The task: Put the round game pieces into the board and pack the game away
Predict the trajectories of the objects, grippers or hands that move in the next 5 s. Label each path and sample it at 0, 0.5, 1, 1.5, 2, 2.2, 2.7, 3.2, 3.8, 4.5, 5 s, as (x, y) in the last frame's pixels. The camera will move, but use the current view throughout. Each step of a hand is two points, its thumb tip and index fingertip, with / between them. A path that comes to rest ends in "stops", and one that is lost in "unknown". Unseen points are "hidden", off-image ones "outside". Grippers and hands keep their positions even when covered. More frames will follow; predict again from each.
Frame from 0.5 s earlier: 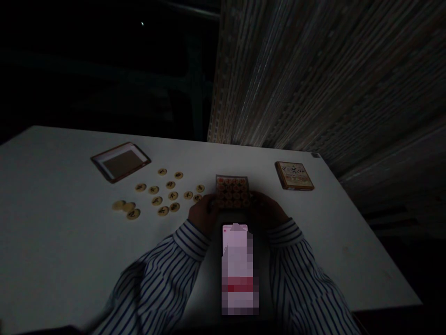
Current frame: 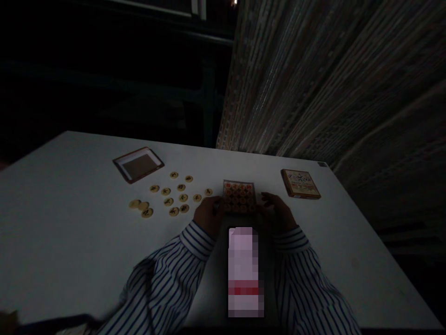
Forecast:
round wooden game piece: (197, 197) hidden hidden hidden hidden (197, 194) (201, 192) (216, 197) (238, 198) hidden hidden
left hand: (221, 205)/(222, 200) (199, 196)/(200, 190) (197, 203)/(200, 194) (197, 202)/(201, 194) (197, 199)/(200, 192) (198, 198)/(198, 188) (202, 198)/(197, 187) (216, 202)/(214, 193) (238, 203)/(237, 191) (243, 209)/(240, 200) (240, 203)/(241, 201)
right hand: (259, 206)/(261, 194) (255, 205)/(252, 201) (232, 206)/(228, 204) (236, 210)/(229, 206) (237, 209)/(231, 203) (238, 209)/(233, 205) (244, 207)/(240, 205) (259, 202)/(256, 197) (256, 204)/(254, 202) (251, 207)/(246, 204) (248, 209)/(242, 202)

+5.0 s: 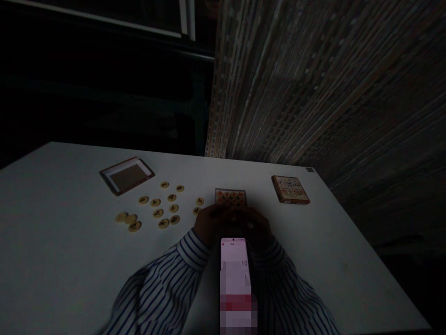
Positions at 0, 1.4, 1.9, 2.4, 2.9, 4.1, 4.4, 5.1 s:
left hand: (231, 211)/(232, 209) (213, 206)/(214, 202) stops

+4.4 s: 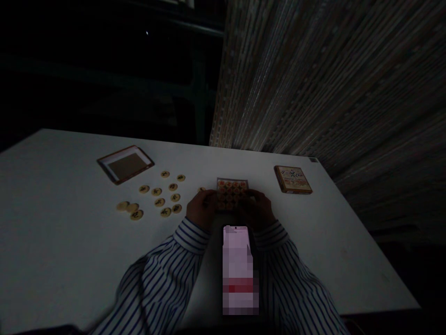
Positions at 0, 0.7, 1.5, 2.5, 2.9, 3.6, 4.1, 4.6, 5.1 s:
left hand: (215, 197)/(217, 193) (215, 197)/(216, 194) (222, 210)/(224, 193) (223, 209)/(223, 194) (218, 202)/(217, 192) (168, 193)/(171, 187) (174, 199)/(178, 191) (175, 199)/(176, 192) (174, 194)/(175, 186)
right hand: (240, 207)/(240, 200) (241, 205)/(242, 196) (244, 209)/(244, 191) (244, 207)/(245, 190) (250, 202)/(250, 193) (232, 198)/(230, 193) (210, 198)/(207, 193) (203, 201)/(199, 194) (210, 199)/(208, 194)

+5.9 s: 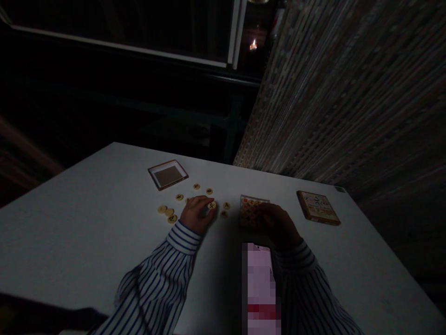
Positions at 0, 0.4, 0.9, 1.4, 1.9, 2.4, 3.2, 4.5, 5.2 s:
round wooden game piece: (212, 205) (221, 206) (238, 208) hidden hidden hidden hidden hidden hidden
left hand: (213, 208)/(213, 200) (222, 210)/(222, 202) (241, 213)/(238, 204) (247, 221)/(246, 212) (252, 221)/(253, 217) (251, 219)/(251, 216) (238, 213)/(239, 209) stops
right hand: (259, 216)/(256, 211) (267, 216)/(263, 212) (269, 218)/(265, 214) (268, 219)/(264, 217) (262, 223)/(258, 219) (256, 227)/(252, 218) (256, 221)/(256, 217) (254, 224)/(253, 220) (253, 223)/(253, 220)

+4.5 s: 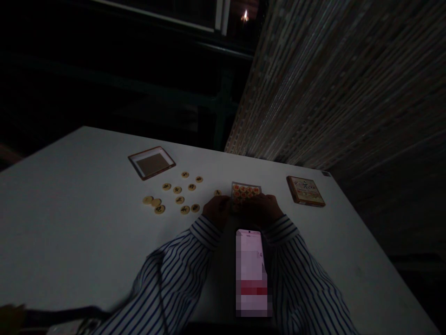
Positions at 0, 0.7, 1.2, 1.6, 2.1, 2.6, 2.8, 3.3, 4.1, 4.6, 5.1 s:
left hand: (229, 203)/(230, 199) (229, 203)/(230, 200) (229, 203)/(231, 200) (229, 204)/(231, 201) (230, 206)/(233, 202) (234, 211)/(236, 203) (233, 212)/(235, 202) (232, 211)/(235, 202) (233, 207)/(234, 202) (198, 192)/(198, 185) (165, 186)/(167, 180)
right hand: (245, 211)/(245, 206) (244, 210)/(244, 206) (244, 211)/(243, 207) (245, 212)/(244, 206) (268, 210)/(267, 198) (264, 218)/(261, 204) (263, 217)/(261, 203) (263, 216)/(260, 202) (266, 213)/(264, 203) (251, 204)/(248, 200) (217, 195)/(216, 193)

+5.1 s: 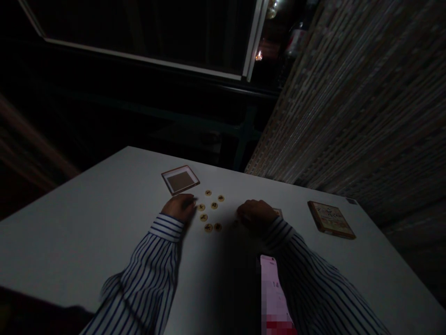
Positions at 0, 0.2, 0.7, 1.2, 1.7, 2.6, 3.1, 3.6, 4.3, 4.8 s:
round wooden game piece: (193, 203) (193, 203) (194, 203) (194, 198) (201, 198) (230, 212) (241, 216) (250, 219) hidden hidden
left hand: (193, 203)/(194, 198) (192, 206)/(196, 199) (192, 206)/(195, 199) (195, 201)/(195, 193) (202, 201)/(200, 192) (230, 218)/(230, 206) (242, 221)/(241, 210) (251, 224)/(251, 212) (256, 225)/(257, 215) (257, 226)/(257, 216)
right hand: (241, 217)/(239, 214) (229, 214)/(228, 210) (213, 213)/(212, 209) (217, 213)/(213, 206) (223, 214)/(219, 206) (253, 228)/(248, 219) (266, 228)/(262, 225) (273, 227)/(269, 224) (267, 219)/(264, 221) (260, 220)/(260, 219)

